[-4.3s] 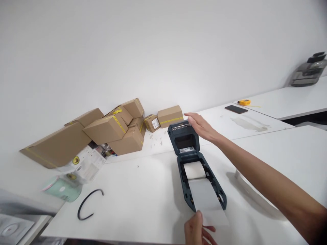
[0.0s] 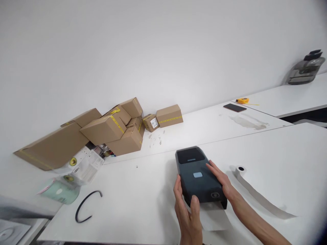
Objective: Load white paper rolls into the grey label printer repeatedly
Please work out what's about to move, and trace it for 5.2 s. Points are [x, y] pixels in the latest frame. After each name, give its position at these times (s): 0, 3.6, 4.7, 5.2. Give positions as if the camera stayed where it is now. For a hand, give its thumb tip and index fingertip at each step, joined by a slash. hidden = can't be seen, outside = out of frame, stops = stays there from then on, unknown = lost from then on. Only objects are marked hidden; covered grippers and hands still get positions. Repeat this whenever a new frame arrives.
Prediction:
grey label printer: [199, 178] [195, 174] [195, 172] [195, 172]
small white paper roll: [240, 171] hidden [198, 177] [196, 175]
left hand: [189, 193]/[178, 177] [180, 161]/[172, 153] [199, 188]/[200, 181] [207, 211]/[214, 214]

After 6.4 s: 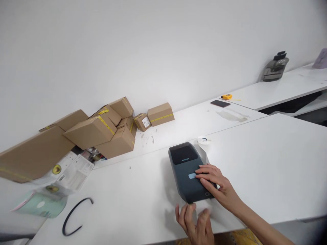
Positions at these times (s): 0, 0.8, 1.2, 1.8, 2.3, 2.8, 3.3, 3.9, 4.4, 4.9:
grey label printer: [190, 173] [190, 172] [190, 172] [190, 174] [188, 178] [190, 178] [192, 172] [187, 162] stops
left hand: [201, 212]/[208, 211] [197, 203]/[191, 187] [198, 203]/[192, 187] [208, 230]/[218, 236] [181, 218]/[180, 208] [182, 201]/[174, 183] [170, 176]/[171, 166] [179, 155]/[163, 148] [178, 157]/[167, 149] [174, 158]/[162, 150]
right hand: [202, 179]/[196, 178] [204, 181]/[198, 179] [207, 182]/[198, 177] [206, 185]/[197, 177] [197, 186]/[191, 180] [203, 194]/[197, 180] [210, 167]/[205, 150] [179, 116]/[177, 113] [186, 161]/[180, 163] [187, 171]/[182, 170]

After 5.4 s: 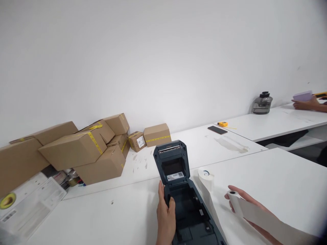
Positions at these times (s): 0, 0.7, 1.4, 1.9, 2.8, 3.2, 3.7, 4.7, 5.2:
grey label printer: [184, 201] [183, 198] [186, 202] [186, 205] [184, 207] [184, 209] [186, 208] [194, 228] [195, 228]
large white paper roll: [206, 178] [206, 178] [210, 180] [197, 189] [182, 204] [182, 207] [184, 206] hidden hidden
small white paper roll: [235, 199] [221, 197] stops
left hand: [170, 194]/[160, 183] [170, 194]/[160, 183] [171, 195]/[160, 182] [170, 195]/[160, 183] [167, 194]/[163, 184] [169, 195]/[164, 184] [171, 195]/[165, 185] [183, 239]/[166, 224] unknown
right hand: [238, 201]/[227, 189] [219, 182]/[216, 172] [210, 183]/[205, 172] [201, 200]/[190, 182] [187, 223]/[172, 198] [182, 225]/[174, 198] [185, 137]/[179, 136] [216, 232]/[208, 205] unknown

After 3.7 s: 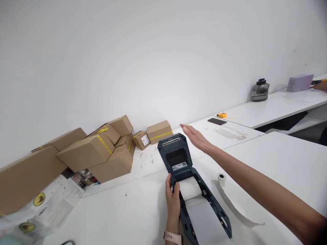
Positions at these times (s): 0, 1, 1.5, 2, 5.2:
grey label printer: [191, 191] [198, 203] stops
left hand: [177, 180]/[171, 174] [189, 211]/[175, 203] unknown
right hand: [183, 129]/[178, 129] [216, 202]/[209, 185] unknown

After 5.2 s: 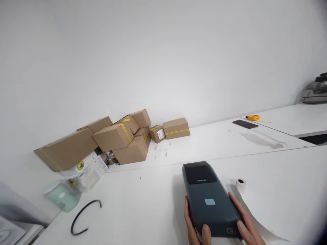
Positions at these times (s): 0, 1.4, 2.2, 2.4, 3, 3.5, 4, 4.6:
grey label printer: [208, 199] [203, 183] [201, 182] [201, 181] [200, 179] [201, 178] [201, 178] [205, 188]
large white paper roll: hidden [202, 185] [202, 187] [202, 188] [216, 167] [226, 152] [222, 156] [222, 156]
left hand: [200, 221]/[185, 200] [189, 176]/[186, 168] [189, 176]/[182, 167] stops
right hand: [237, 218]/[233, 197] [198, 131]/[196, 131] unknown

